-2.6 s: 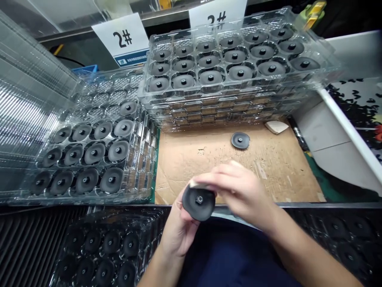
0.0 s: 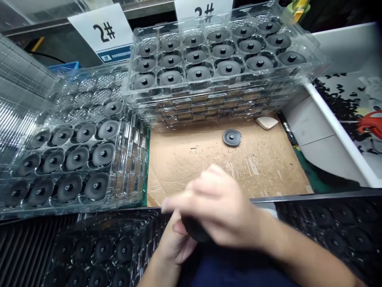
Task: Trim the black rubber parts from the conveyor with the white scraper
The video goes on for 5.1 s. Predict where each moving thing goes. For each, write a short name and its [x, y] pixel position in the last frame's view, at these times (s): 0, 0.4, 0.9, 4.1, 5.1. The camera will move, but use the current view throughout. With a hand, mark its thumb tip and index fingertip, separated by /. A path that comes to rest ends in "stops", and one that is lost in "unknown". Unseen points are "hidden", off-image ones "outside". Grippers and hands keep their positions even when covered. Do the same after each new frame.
white triangular scraper: [168, 207] [194, 175] stops
black oval rubber part: [196, 225] [187, 213] [207, 206] hidden hidden
black oval rubber part: hidden hidden hidden [328, 186] [177, 200]
left hand: [188, 217]/[202, 190] [162, 216]/[191, 192] [213, 231]/[188, 192] [217, 234]/[222, 221] [183, 210]/[160, 183]
right hand: [188, 205]/[169, 205] [201, 173]/[192, 169] [221, 195]/[211, 190] [345, 196]/[285, 166] [167, 219]/[165, 199]

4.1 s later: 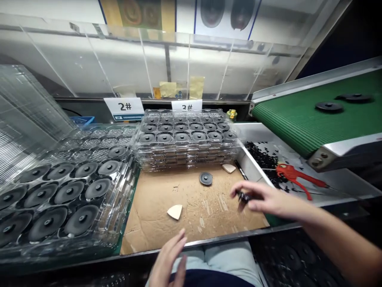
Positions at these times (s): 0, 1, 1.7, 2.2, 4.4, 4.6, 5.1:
white triangular scraper: [175, 212] [175, 212] [173, 215] [182, 226] [160, 222] [181, 200] [192, 220]
black oval rubber part: [244, 199] [160, 226] [137, 231] [150, 224] hidden [168, 220] [158, 216]
left hand: [191, 256]/[194, 237] [164, 240]/[148, 212] [125, 239]/[139, 219] [137, 228]/[148, 213] unknown
right hand: [242, 198]/[230, 192] [152, 237]/[149, 229] [170, 219]/[170, 209] [181, 223]/[177, 224] [172, 210]/[162, 219] [181, 202]/[174, 195] [191, 219]/[188, 214]

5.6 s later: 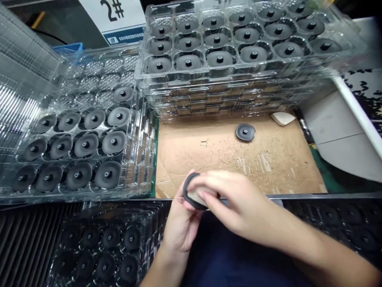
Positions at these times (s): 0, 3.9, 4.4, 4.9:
white triangular scraper: [198, 195] [274, 199] [216, 185] [216, 192]
black oval rubber part: [194, 191] [231, 198] [220, 206] [222, 205]
left hand: [201, 194]/[196, 175] [236, 212]/[223, 174] [227, 202]/[219, 180] [223, 210]/[216, 180]
right hand: [195, 196]/[182, 198] [277, 195]/[264, 185] [230, 197]/[209, 189] [245, 179]/[220, 186]

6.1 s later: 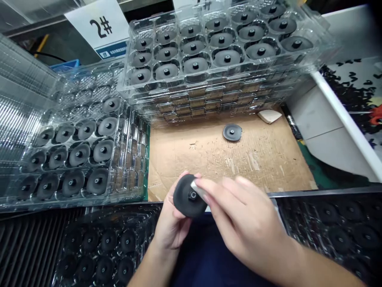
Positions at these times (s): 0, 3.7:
white triangular scraper: [198, 188] [211, 160]
black oval rubber part: [191, 196] [196, 202]
left hand: [198, 208]/[190, 175] [192, 208]/[200, 178]
right hand: [212, 198]/[195, 183] [216, 160]/[204, 158]

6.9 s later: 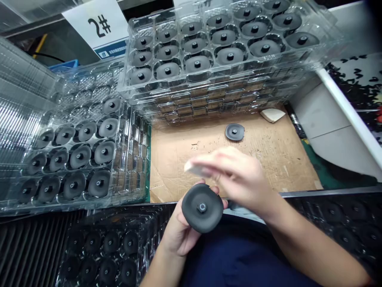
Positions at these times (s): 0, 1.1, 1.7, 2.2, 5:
black oval rubber part: [202, 208] [203, 208] [212, 248] [221, 243] hidden
left hand: [186, 215]/[203, 183] [216, 223]/[167, 190] [226, 277]/[188, 182] [238, 281]/[190, 194] unknown
right hand: [205, 170]/[189, 170] [224, 196]/[217, 190] [224, 262]/[213, 247] [236, 260]/[231, 250] outside

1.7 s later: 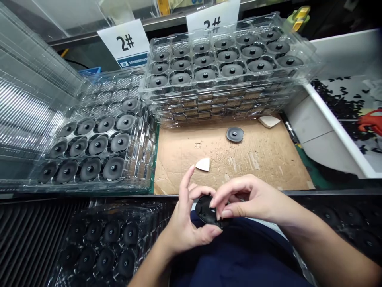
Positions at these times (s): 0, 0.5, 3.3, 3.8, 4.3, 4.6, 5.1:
black oval rubber part: [211, 212] [219, 209] hidden hidden hidden hidden hidden
black oval rubber part: hidden hidden outside [258, 170] [209, 178] [180, 170] [178, 169]
left hand: [222, 234]/[192, 166] [231, 241]/[195, 170] unknown
right hand: [220, 221]/[212, 209] [230, 221]/[226, 217] outside [242, 186]/[236, 150] [201, 197]/[200, 158] [205, 174]/[200, 162] [197, 170]/[191, 167]

